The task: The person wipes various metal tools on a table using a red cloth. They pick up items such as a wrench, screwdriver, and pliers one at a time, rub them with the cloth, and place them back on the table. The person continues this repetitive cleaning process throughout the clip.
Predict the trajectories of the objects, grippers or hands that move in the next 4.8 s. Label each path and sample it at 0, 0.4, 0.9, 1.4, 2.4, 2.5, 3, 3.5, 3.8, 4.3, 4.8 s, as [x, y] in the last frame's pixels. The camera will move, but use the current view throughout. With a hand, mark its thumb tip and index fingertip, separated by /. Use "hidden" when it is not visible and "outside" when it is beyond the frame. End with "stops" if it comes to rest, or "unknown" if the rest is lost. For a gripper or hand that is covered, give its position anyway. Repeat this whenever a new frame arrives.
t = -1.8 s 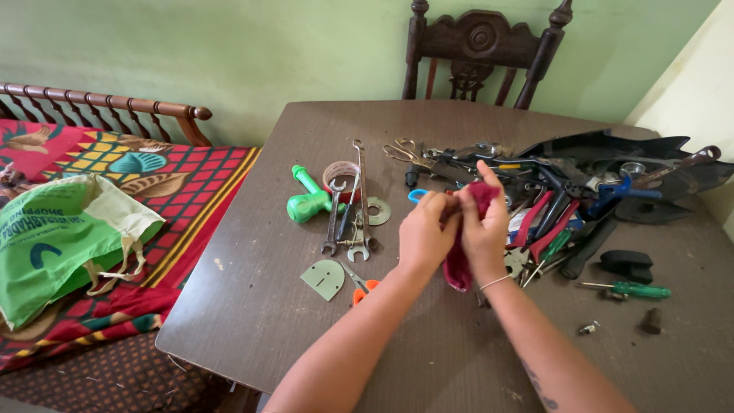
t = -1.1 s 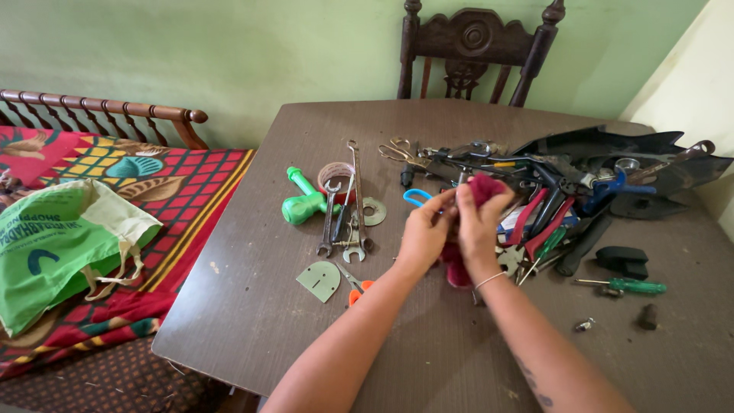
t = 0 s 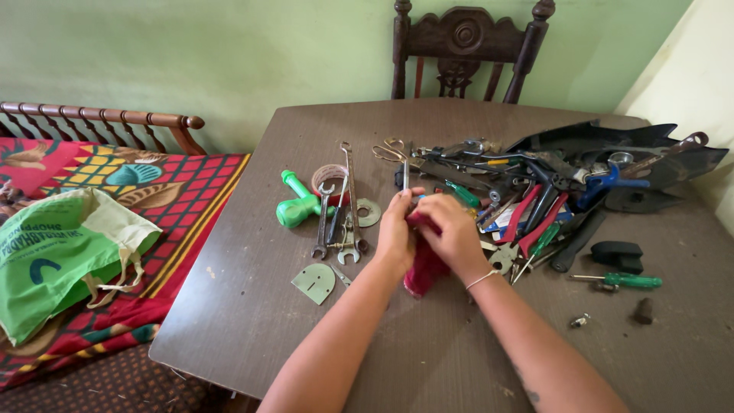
red cloth: [424, 258] [450, 223] [457, 237] [471, 243] [449, 227] [452, 233] [468, 242] [445, 235] [410, 242] [438, 236] [494, 231]
short flat metal tool: [406, 184] [439, 192] [459, 205] [481, 220] [441, 195] [446, 195] [465, 221] [442, 194] [381, 184] [342, 175] [346, 190]
left hand: [404, 195]/[419, 193] [433, 201]/[442, 217] [451, 212]/[458, 232] [465, 231]/[457, 254] [441, 206]/[440, 225] [445, 211]/[444, 238] [454, 209]/[434, 250] [430, 191]/[436, 222] [372, 176]/[389, 189] [344, 175]/[338, 158] [350, 201]/[342, 184]
right hand: [418, 221]/[420, 213] [455, 188]/[458, 168] [479, 180]/[461, 179] [500, 171]/[483, 201] [448, 191]/[447, 166] [454, 188]/[447, 175] [482, 179]/[458, 206] [450, 186]/[426, 188] [414, 213]/[406, 202] [450, 192]/[458, 170] [508, 185]/[512, 171]

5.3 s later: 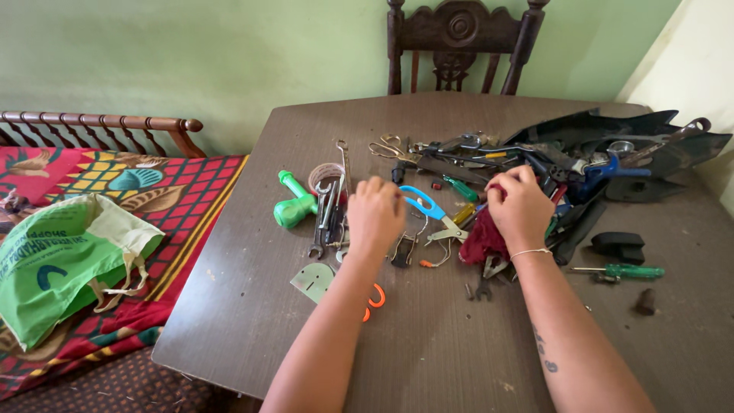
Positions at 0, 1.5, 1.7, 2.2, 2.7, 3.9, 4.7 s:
red cloth: [484, 232] [465, 244] [464, 245] [469, 234] [459, 244] [465, 244] [425, 200]
yellow-handled screwdriver: [461, 217] [436, 197] [443, 193] [463, 179] [441, 188] [469, 194] [461, 201]
blue-handled scissors: [424, 204] [384, 221] [380, 221] [385, 225] stops
left hand: [400, 199]/[394, 195] [429, 225]/[427, 218] [424, 222]/[426, 213] [424, 216]/[423, 197] [451, 218]/[445, 194] [454, 210]/[475, 220] [428, 204]/[433, 203]
right hand: [494, 186]/[491, 188] [451, 217]/[436, 215] [451, 211]/[441, 210] [460, 187]/[469, 175] [452, 181]/[451, 185] [496, 169]/[467, 173] [417, 203]/[406, 180]

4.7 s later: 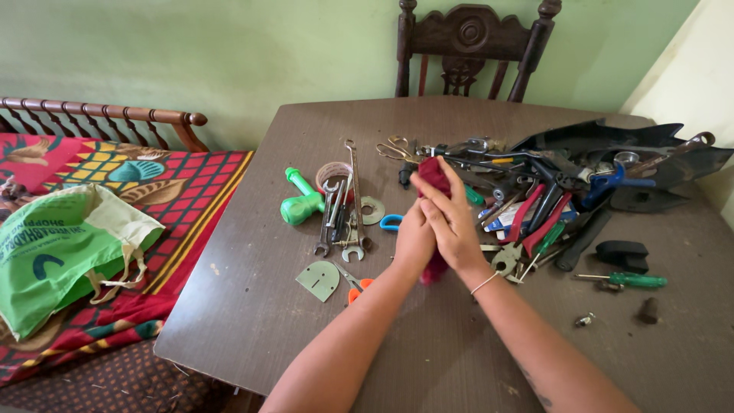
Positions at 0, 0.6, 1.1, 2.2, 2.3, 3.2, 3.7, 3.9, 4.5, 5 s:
red cloth: [435, 201] [466, 236] [468, 242] [423, 242] [424, 242] [478, 246] [470, 228] [435, 199] [450, 191] [464, 208]
yellow-handled screwdriver: [471, 203] [465, 207] [455, 213] [407, 198] [411, 188] [476, 200] [466, 196] [419, 187] [432, 183] [435, 204]
left hand: [435, 205]/[440, 204] [466, 212]/[476, 218] [453, 205]/[451, 240] [402, 189]/[415, 182] [403, 186]/[418, 178] [470, 217]/[474, 199] [465, 220]/[465, 200] [426, 200]/[428, 190] [430, 194]/[449, 193] [450, 205]/[457, 207]
right hand: [427, 203]/[416, 180] [469, 176]/[470, 162] [497, 173]/[455, 201] [421, 210]/[424, 199] [417, 209]/[421, 196] [490, 170]/[479, 183] [490, 181]/[479, 195] [430, 204]/[435, 193] [439, 196]/[447, 167] [463, 179]/[463, 202]

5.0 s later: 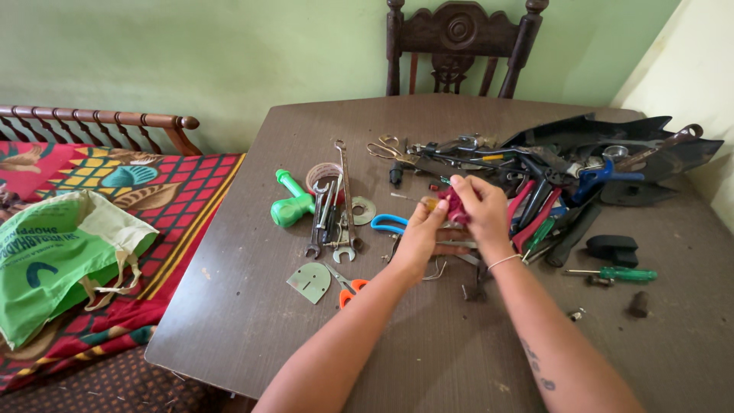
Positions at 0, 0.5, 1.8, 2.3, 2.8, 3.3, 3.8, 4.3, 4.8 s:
red cloth: [456, 206] [486, 195] [475, 216] [462, 218] [431, 211] [407, 215] [459, 199] [438, 187] [444, 193]
yellow-handled screwdriver: [428, 203] [430, 211] [454, 211] [442, 210] [416, 191] [404, 187] [454, 209] [428, 182] [430, 191]
left hand: [442, 203]/[449, 205] [430, 198]/[437, 200] [446, 201]/[458, 218] [454, 211]/[441, 213] [419, 194]/[419, 199] [405, 202]/[410, 190] [456, 230]/[449, 191] [435, 210]/[425, 175] [440, 214]/[426, 189]
right hand: [455, 178]/[456, 200] [514, 162]/[484, 172] [463, 195]/[457, 190] [472, 180]/[455, 197] [424, 202]/[421, 176] [399, 223]/[386, 208] [463, 172]/[454, 165] [422, 196]/[435, 159] [431, 196]/[429, 188]

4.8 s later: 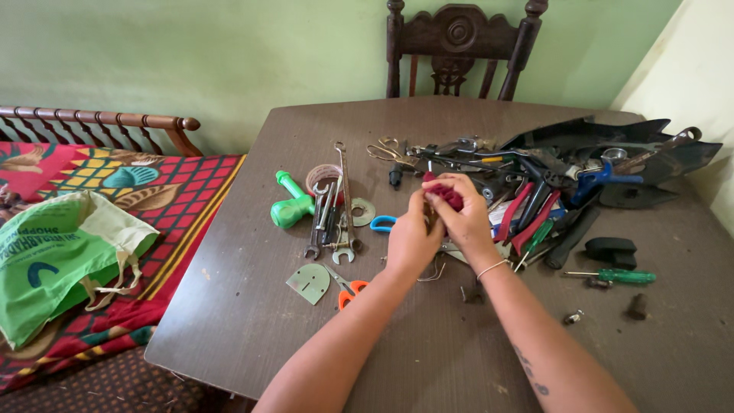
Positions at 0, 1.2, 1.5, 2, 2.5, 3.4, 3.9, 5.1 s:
red cloth: [444, 194] [450, 200] [453, 219] [453, 217] [386, 212] [473, 204] [451, 212] [436, 217]
yellow-handled screwdriver: [430, 192] [440, 186] [442, 200] [434, 213] [390, 185] [459, 206] [443, 198] [424, 194]
left hand: [441, 214]/[426, 189] [436, 207]/[438, 187] [433, 202]/[442, 198] [434, 195]/[433, 210] [377, 188]/[396, 190] [458, 220]/[462, 196] [430, 193]/[436, 200] [404, 187]/[423, 193]
right hand: [431, 197]/[430, 188] [440, 186]/[446, 175] [456, 179]/[450, 172] [457, 177]/[450, 185] [387, 222]/[381, 196] [489, 175]/[480, 167] [457, 183]/[445, 176] [416, 200]/[433, 188]

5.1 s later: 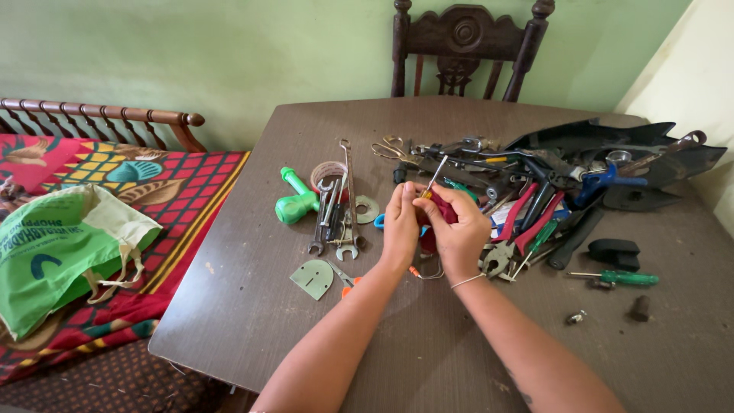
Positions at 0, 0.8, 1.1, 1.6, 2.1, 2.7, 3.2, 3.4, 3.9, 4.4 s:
red cloth: [439, 216] [452, 217] [479, 209] [476, 208] [468, 217] [454, 216] [454, 219] [443, 227] [441, 209] [469, 210]
yellow-handled screwdriver: [428, 193] [393, 170] [368, 167] [334, 182] [338, 204] [344, 232] stops
green-handled screwdriver: [458, 187] [458, 187] [458, 187] [458, 187] [458, 187] [449, 192] [430, 188] [417, 184] [433, 172] [460, 195]
left hand: [407, 186]/[426, 192] [395, 180]/[389, 161] [367, 181]/[368, 150] [350, 205]/[338, 175] [367, 208]/[375, 179] [412, 216]/[416, 203] [429, 196]/[442, 206] [425, 195]/[434, 194] [436, 217]/[442, 198] [448, 222]/[453, 209]
right hand: [420, 199]/[436, 187] [439, 195]/[446, 190] [472, 178]/[481, 178] [470, 198]/[471, 194] [461, 213]/[465, 194] [447, 218]/[452, 213] [436, 198]/[448, 210] [424, 213]/[431, 215] [433, 197]/[446, 160] [472, 171]/[462, 169]

